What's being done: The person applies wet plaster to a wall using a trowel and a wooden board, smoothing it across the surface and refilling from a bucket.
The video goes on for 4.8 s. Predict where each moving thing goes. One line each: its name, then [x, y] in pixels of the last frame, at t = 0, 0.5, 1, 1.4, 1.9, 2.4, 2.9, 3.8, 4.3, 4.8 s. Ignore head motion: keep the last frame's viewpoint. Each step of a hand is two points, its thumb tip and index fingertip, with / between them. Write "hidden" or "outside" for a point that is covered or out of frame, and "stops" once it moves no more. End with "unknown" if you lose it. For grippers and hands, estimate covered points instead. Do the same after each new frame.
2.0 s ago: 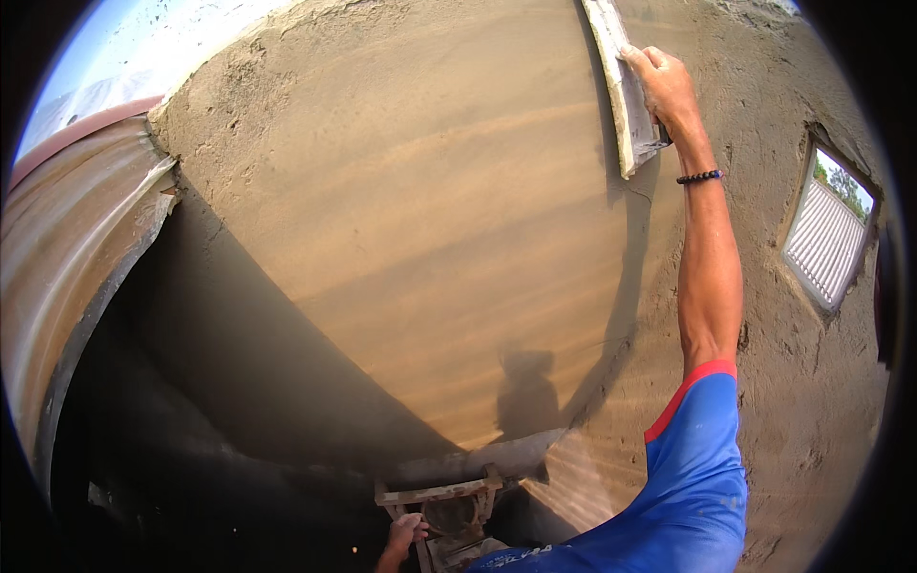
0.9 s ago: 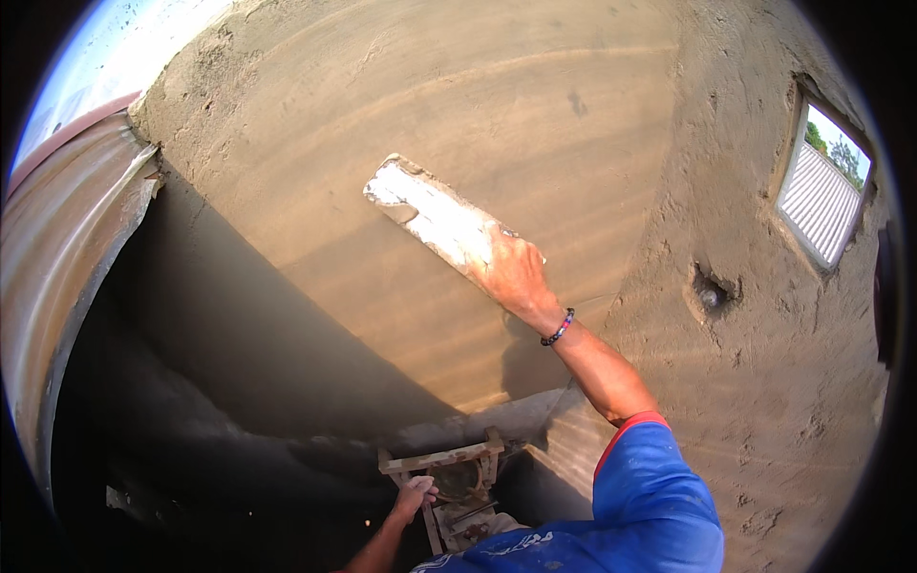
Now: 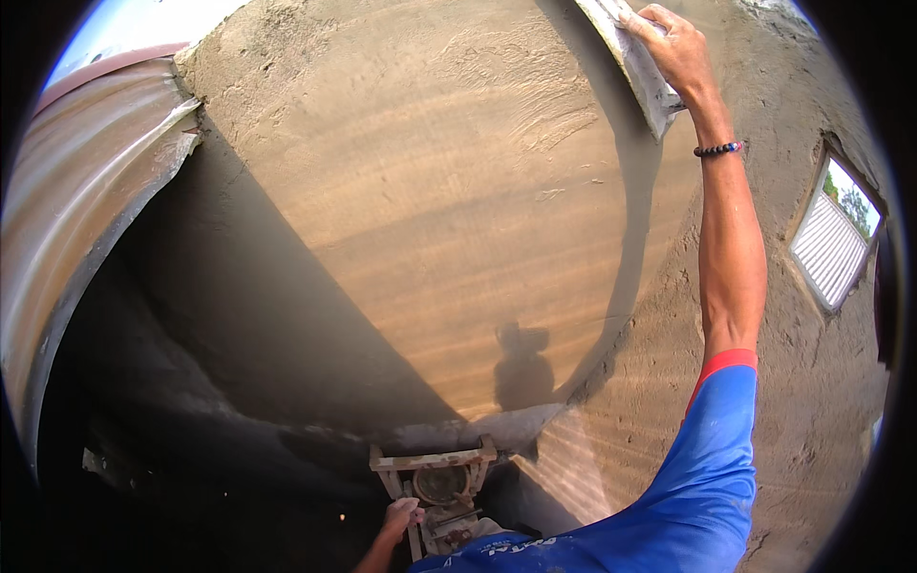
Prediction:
plastering trowel: [633, 50] [476, 330] [585, 35] [428, 305] [453, 277] [527, 110] [506, 127] [579, 133] [592, 199] [474, 188]
left hand: [414, 501]/[418, 502] [417, 484]/[422, 483] [407, 498]/[413, 497] [406, 485]/[412, 483] [401, 506]/[405, 506] [401, 510]/[407, 509] [408, 471]/[410, 455] outside outside/[369, 523] [457, 457]/[428, 428]
right hand: [622, 22]/[634, 21] [486, 350]/[497, 330] [586, 20]/[603, 36] [431, 323]/[446, 306] [467, 296]/[482, 279] [550, 126]/[570, 114] [527, 141]/[555, 124] [584, 124]/[602, 114] [606, 220]/[617, 220] [485, 224]/[510, 203]

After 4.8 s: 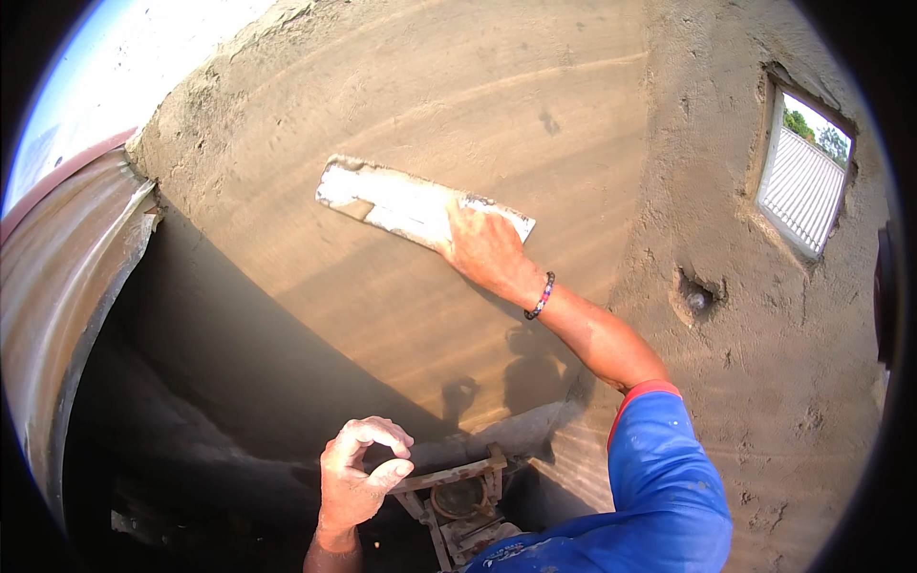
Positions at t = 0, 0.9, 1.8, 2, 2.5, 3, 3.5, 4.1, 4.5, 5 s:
plastering trowel: [420, 209] [463, 345] [597, 188] [615, 207] [592, 361] [555, 204] [633, 160] [635, 108] [510, 146] [617, 222]
left hand: [418, 468]/[392, 443] [494, 458]/[488, 449] [480, 486]/[476, 478] [470, 492]/[463, 487] [487, 504]/[481, 498] [465, 501]/[461, 493] [467, 501]/[463, 494] [487, 494]/[480, 486] [497, 485]/[491, 476] [486, 495]/[479, 489]
right hand: [436, 242]/[458, 216] [482, 356]/[494, 333] [605, 215]/[618, 212] [619, 219]/[630, 224] [597, 370]/[602, 373] [567, 225]/[578, 222] [644, 158]/[647, 174] [645, 106]/[654, 115] [534, 174]/[551, 147] [625, 228]/[631, 224]

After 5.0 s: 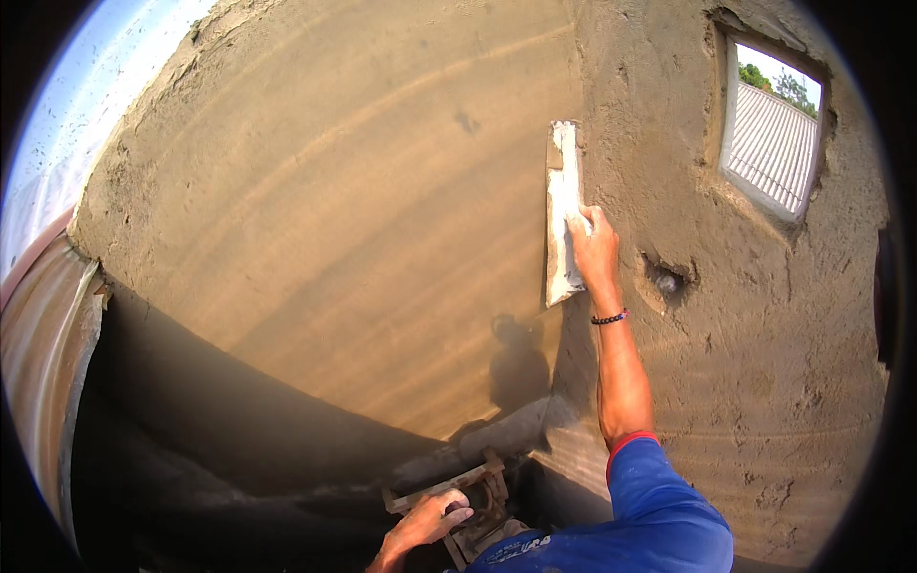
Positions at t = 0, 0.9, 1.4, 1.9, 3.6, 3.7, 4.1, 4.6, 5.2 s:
plastering trowel: [565, 212] [423, 85] [514, 42] [427, 398] [556, 331] [555, 340] [559, 373] [433, 426] [483, 315]
left hand: [471, 512]/[466, 507] [454, 512]/[449, 506] [451, 526]/[448, 520] [470, 530]/[466, 527] [484, 532]/[481, 529] [484, 531]/[482, 528] [483, 531]/[480, 528] [493, 524]/[489, 521] [487, 534]/[483, 532]
right hand: [574, 218]/[582, 212] [436, 90]/[452, 72] [501, 8]/[509, 2] [450, 406]/[446, 387] [560, 342]/[568, 334] [557, 351]/[564, 344] [559, 386]/[564, 376] [453, 425]/[452, 409] [503, 344]/[511, 325]

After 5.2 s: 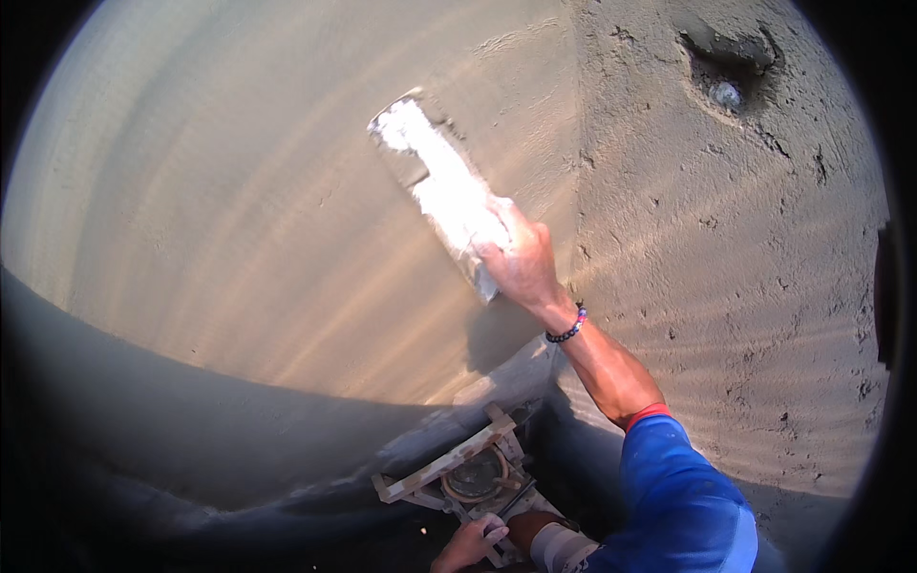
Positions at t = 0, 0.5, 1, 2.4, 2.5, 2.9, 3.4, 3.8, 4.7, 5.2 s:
plastering trowel: [447, 191] [556, 168] [572, 251] [395, 397] [425, 256] [444, 271] [544, 321] [417, 407] [556, 315] [569, 317]
left hand: [509, 529]/[504, 525] [515, 536]/[509, 532] [508, 523]/[501, 520] [491, 505]/[487, 502] [467, 498]/[463, 496] [373, 491]/[359, 498] [381, 478]/[375, 482] [375, 482]/[381, 483] [379, 483]/[371, 474] [377, 483]/[371, 473]
right hand: [488, 234]/[495, 203] [571, 187]/[580, 176] [580, 271]/[585, 256] [427, 392]/[420, 364] [474, 290]/[477, 253] [470, 292]/[473, 267] [539, 340]/[543, 325] [438, 417]/[440, 401] [560, 324]/[566, 313] [574, 331]/[578, 318]

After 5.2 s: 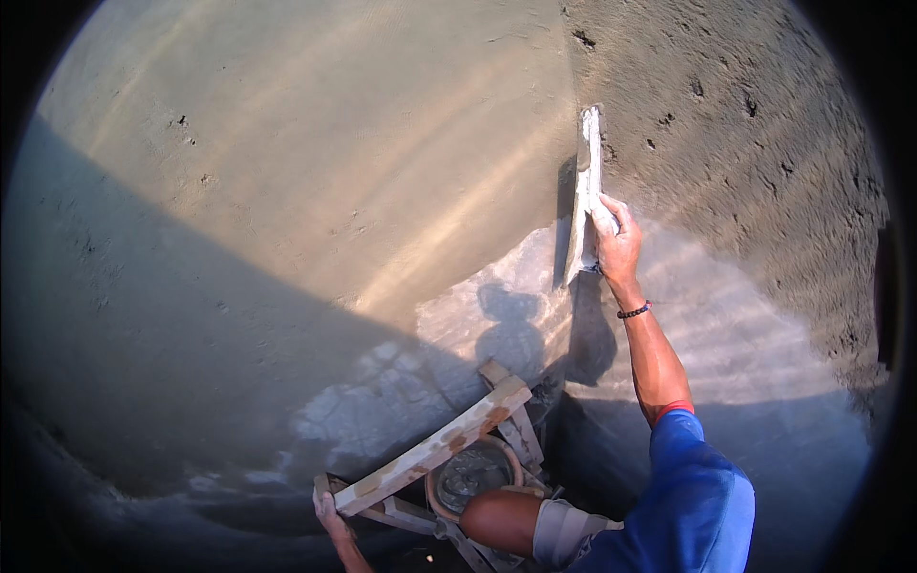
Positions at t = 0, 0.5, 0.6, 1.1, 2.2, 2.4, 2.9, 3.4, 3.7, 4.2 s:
plastering trowel: [586, 196] [532, 207] [447, 274] [575, 204] [557, 163] [559, 239] [572, 219] [411, 361] [532, 305] [465, 195]
right hand: [598, 213]/[599, 199] [537, 225]/[536, 213] [470, 302]/[471, 279] [583, 212]/[580, 201] [569, 179]/[575, 169] [570, 247]/[575, 240] [582, 231]/[581, 223] [449, 366]/[447, 347] [545, 304]/[539, 299] [475, 215]/[476, 209]

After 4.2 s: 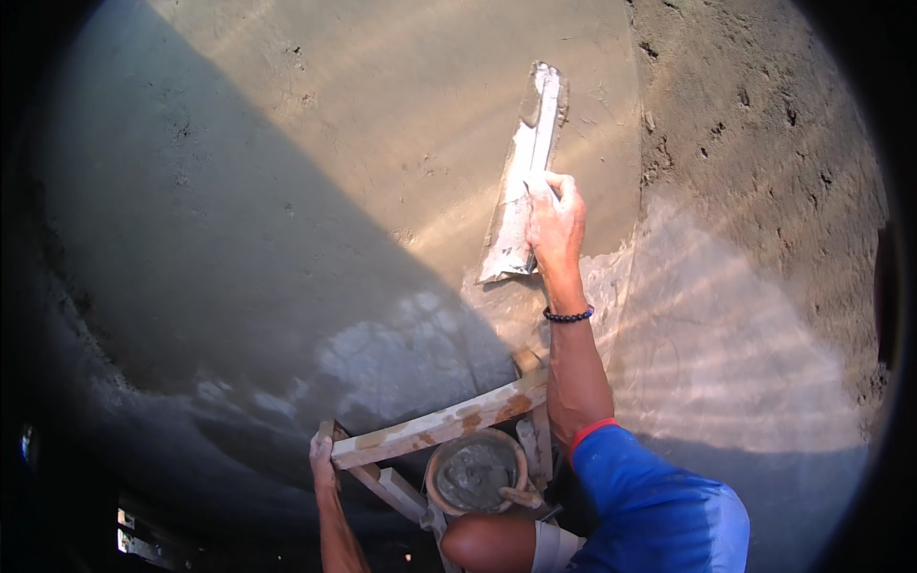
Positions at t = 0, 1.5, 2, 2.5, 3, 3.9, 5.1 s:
plastering trowel: [526, 175] [608, 105] [371, 246] [346, 233] [399, 106] [403, 264] [360, 94]
right hand: [532, 192]/[535, 190] [617, 104]/[614, 105] [403, 263]/[417, 239] [370, 261]/[387, 239] [418, 114]/[426, 88] [411, 279]/[424, 262] [368, 94]/[379, 66]

